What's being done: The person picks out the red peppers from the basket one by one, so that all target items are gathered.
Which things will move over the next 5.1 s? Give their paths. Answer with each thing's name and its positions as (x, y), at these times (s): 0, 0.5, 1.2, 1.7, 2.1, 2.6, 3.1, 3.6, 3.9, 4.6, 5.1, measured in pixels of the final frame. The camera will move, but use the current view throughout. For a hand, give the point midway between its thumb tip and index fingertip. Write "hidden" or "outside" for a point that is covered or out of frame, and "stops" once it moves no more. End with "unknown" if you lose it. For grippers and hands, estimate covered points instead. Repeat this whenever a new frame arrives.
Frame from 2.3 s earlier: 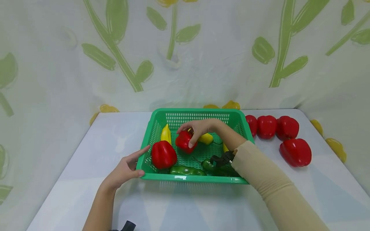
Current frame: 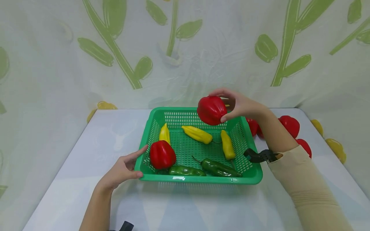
red bell pepper: (212, 110) (227, 114) (254, 117) (273, 129) (274, 140) (272, 148) (268, 151) (267, 155) (267, 154) (272, 151) (273, 150)
right hand: (214, 108) (231, 112) (259, 118) (275, 129) (277, 140) (274, 150) (268, 152) (263, 153) (263, 154) (270, 151) (271, 148)

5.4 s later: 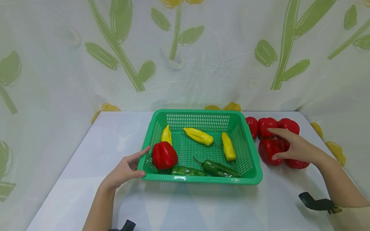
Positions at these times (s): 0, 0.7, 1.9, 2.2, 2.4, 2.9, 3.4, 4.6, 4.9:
right hand: (271, 145) (266, 134) (232, 120) (224, 119) (218, 119) (197, 125) (180, 136) (161, 158) (160, 161)

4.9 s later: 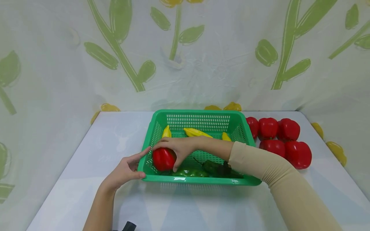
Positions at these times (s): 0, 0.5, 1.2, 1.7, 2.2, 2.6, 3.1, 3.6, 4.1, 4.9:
red bell pepper: (164, 158) (167, 153) (180, 140) (192, 132) (208, 125) (223, 122) (244, 120) (262, 123) (271, 127) (265, 136)
right hand: (160, 161) (163, 156) (177, 142) (190, 134) (207, 126) (224, 123) (244, 122) (264, 124) (273, 129) (266, 138)

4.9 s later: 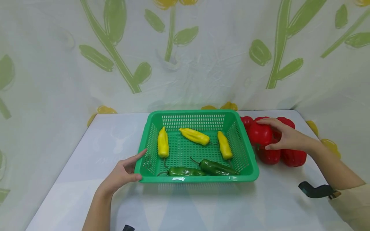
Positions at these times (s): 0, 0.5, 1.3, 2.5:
red bell pepper: (260, 134) (260, 136) (259, 139) (257, 147)
right hand: (262, 136) (262, 138) (260, 142) (259, 150)

